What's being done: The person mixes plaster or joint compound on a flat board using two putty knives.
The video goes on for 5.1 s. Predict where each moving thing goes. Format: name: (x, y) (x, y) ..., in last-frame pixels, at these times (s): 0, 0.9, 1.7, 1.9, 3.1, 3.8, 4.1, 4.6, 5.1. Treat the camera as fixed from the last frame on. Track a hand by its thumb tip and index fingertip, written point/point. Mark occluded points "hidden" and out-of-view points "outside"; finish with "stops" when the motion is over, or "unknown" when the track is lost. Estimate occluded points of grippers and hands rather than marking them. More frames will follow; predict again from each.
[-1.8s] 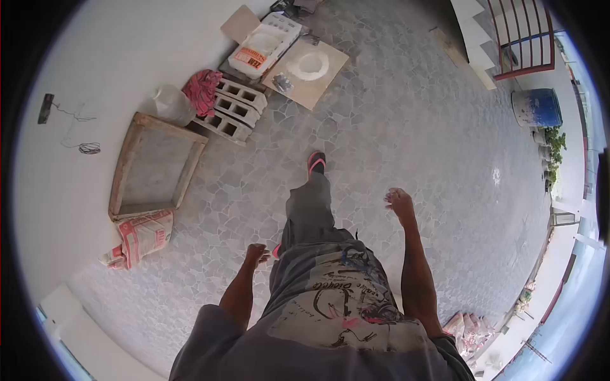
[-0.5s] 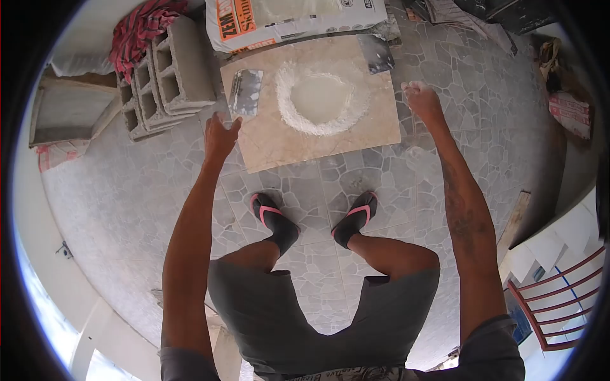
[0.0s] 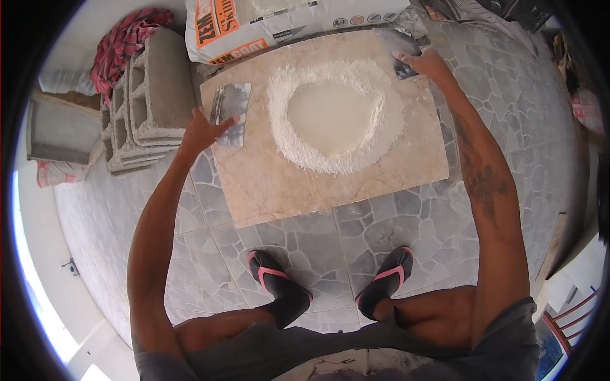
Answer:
shiny dark metal putty knife: (400, 52) (461, 40) (452, 80) (439, 98) (415, 118) (408, 94) (423, 79) (383, 62) (368, 61)
left hand: (236, 120)/(198, 111) (238, 124)/(199, 117) (231, 131)/(192, 109) (225, 130)/(197, 115) (221, 124)/(219, 127) (222, 122)/(217, 128) (222, 123)/(218, 128) (222, 124)/(220, 127) (223, 124)/(223, 124)
right hand: (394, 53)/(421, 59) (469, 42)/(465, 41) (461, 80)/(456, 77) (447, 97)/(442, 94) (416, 117)/(415, 108) (411, 91)/(415, 85) (430, 71)/(432, 72) (390, 58)/(391, 53) (378, 63)/(371, 40)

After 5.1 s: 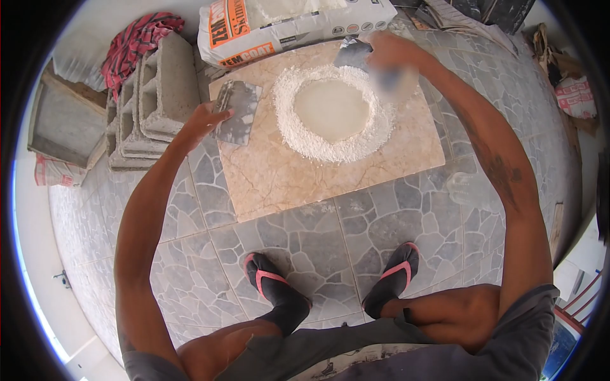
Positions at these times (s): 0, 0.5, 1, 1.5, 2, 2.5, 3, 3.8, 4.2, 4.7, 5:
plaster-stained metal putty knife: (237, 111) (242, 86) (270, 74) (282, 77) (244, 88) (243, 97) (252, 91) (238, 112) (249, 97) (256, 95) (262, 95)
shiny dark metal putty knife: (362, 59) (409, 64) (429, 85) (407, 67) (364, 50) (330, 54) (340, 47) (301, 64) (316, 58) (378, 66) (361, 60)
left hand: (232, 112)/(231, 114) (240, 84)/(239, 79) (267, 73)/(264, 64) (280, 76)/(277, 63) (241, 88)/(239, 78) (240, 98)/(239, 91) (249, 90)/(247, 84) (237, 112)/(232, 108) (245, 97)/(242, 93) (253, 95)/(251, 87) (261, 95)/(258, 88)
right hand: (372, 57)/(364, 40) (415, 54)/(411, 43) (439, 77)/(438, 71) (411, 58)/(408, 44) (364, 42)/(368, 39) (335, 49)/(329, 37) (349, 40)/(349, 30) (303, 54)/(291, 45) (334, 49)/(329, 39) (379, 53)/(385, 49) (365, 54)/(363, 40)

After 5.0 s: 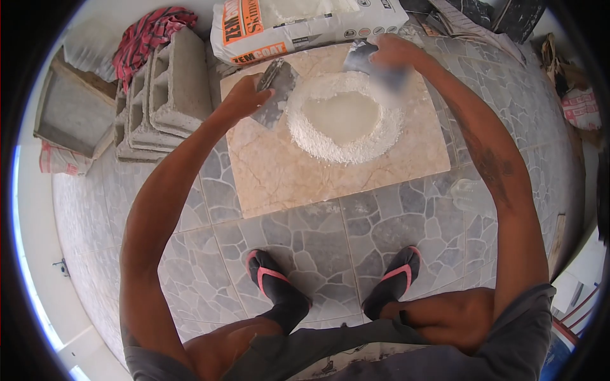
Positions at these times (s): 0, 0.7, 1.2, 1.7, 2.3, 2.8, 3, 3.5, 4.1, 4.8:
plaster-stained metal putty knife: (274, 92) (254, 115) (277, 113) (284, 103) (268, 103) (260, 106) (259, 105) (264, 105) (260, 102) (268, 103)
shiny dark metal putty knife: (372, 63) (442, 95) (427, 88) (433, 115) (394, 163) (362, 173) (350, 168) (352, 183) (336, 172) (381, 160)
left hand: (272, 92)/(270, 85) (252, 115)/(249, 111) (278, 112)/(274, 105) (284, 98)/(279, 90) (265, 103)/(262, 94) (256, 105)/(254, 97) (257, 103)/(255, 94) (260, 104)/(259, 97) (258, 100)/(256, 90) (266, 102)/(264, 93)
right hand: (376, 57)/(374, 43) (450, 84)/(450, 83) (439, 77)/(441, 77) (445, 108)/(441, 109) (410, 162)/(405, 162) (374, 175)/(368, 175) (362, 173)/(358, 172) (363, 191)/(358, 191) (347, 178)/(341, 175) (399, 165)/(391, 162)

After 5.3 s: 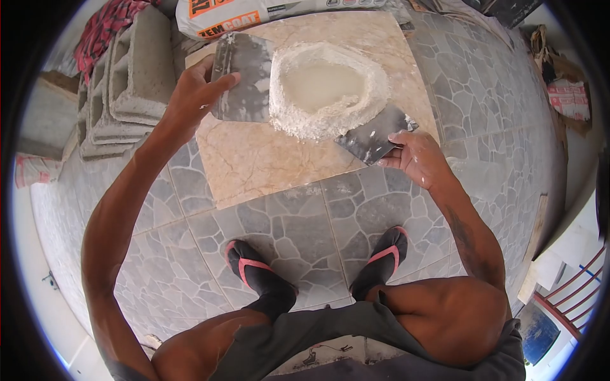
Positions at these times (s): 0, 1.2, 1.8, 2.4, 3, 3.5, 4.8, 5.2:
plaster-stained metal putty knife: (242, 78) (239, 83) (236, 87) (235, 88) (227, 92) (229, 106) (260, 114) (267, 89)
shiny dark metal putty knife: (377, 134) (394, 111) (422, 101) (399, 86) (409, 76) (389, 61) (411, 74) (411, 77)
left hand: (239, 76)/(235, 67) (236, 80)/(235, 73) (232, 84)/(230, 77) (232, 85)/(230, 79) (224, 90)/(223, 85) (226, 102)/(225, 99) (261, 115)/(254, 108) (266, 87)/(259, 81)
right hand: (394, 136)/(385, 134) (412, 106)/(405, 105) (432, 95)/(429, 95) (405, 75)/(407, 78) (414, 62)/(417, 65) (385, 46)/(393, 39) (424, 63)/(420, 55) (422, 68)/(418, 60)

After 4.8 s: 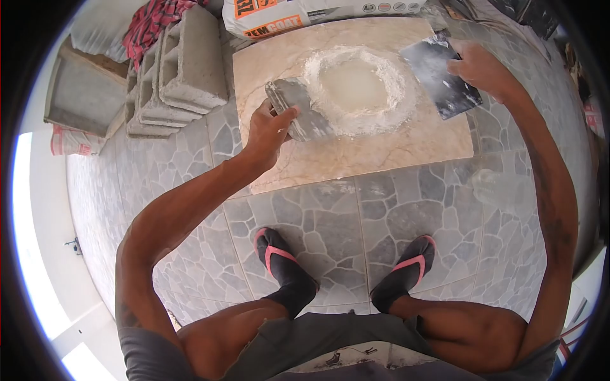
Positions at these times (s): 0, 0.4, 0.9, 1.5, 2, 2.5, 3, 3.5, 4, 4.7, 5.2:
plaster-stained metal putty knife: (297, 109) (304, 86) (275, 66) (291, 79) (294, 87) (319, 140) (324, 120) (310, 99) (296, 79) (300, 80) (378, 86)
shiny dark metal putty knife: (440, 77) (439, 80) (445, 89) (443, 91) (447, 93) (443, 94) (447, 94) (438, 132) (391, 150) (383, 123) (389, 113)
left hand: (298, 109)/(293, 103) (303, 83)/(298, 79) (271, 64)/(271, 57) (290, 76)/(289, 68) (291, 87)/(291, 83) (309, 136)/(316, 141) (320, 117)/(326, 119) (310, 96)/(313, 100) (287, 74)/(290, 79) (295, 79)/(290, 83) (366, 88)/(360, 82)
right hand: (452, 66)/(449, 59) (448, 70)/(447, 63) (456, 79)/(456, 74) (454, 82)/(452, 78) (459, 86)/(453, 79) (457, 86)/(448, 77) (456, 87)/(449, 75) (453, 122)/(447, 123) (407, 156)/(401, 154) (394, 124)/(386, 123) (397, 105)/(391, 105)

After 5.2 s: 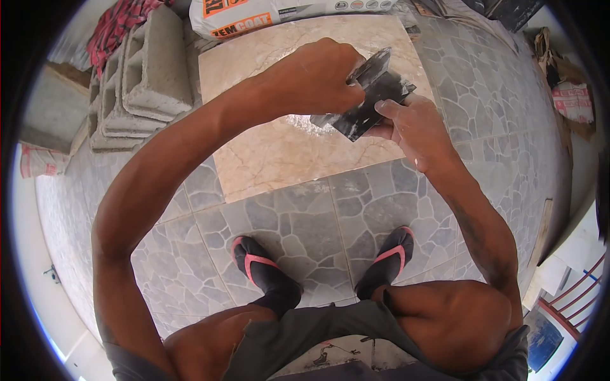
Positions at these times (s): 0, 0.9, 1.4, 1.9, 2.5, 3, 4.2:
plaster-stained metal putty knife: (360, 84) (310, 71) (319, 78) (286, 77) (283, 80) (266, 84) (246, 90)
shiny dark metal putty knife: (371, 110) (397, 114) (393, 106) (407, 92) (395, 81) (405, 57) (378, 35)
left hand: (349, 86)/(341, 80) (302, 60)/(284, 70) (314, 68)/(299, 76) (280, 69)/(270, 78) (274, 73)/(266, 82) (259, 77)/(254, 89) (235, 85)/(231, 96)
right hand: (380, 102)/(371, 102) (410, 108)/(404, 106) (408, 100)/(402, 100) (414, 85)/(413, 85) (402, 72)/(408, 74) (410, 45)/(411, 43) (377, 22)/(376, 13)

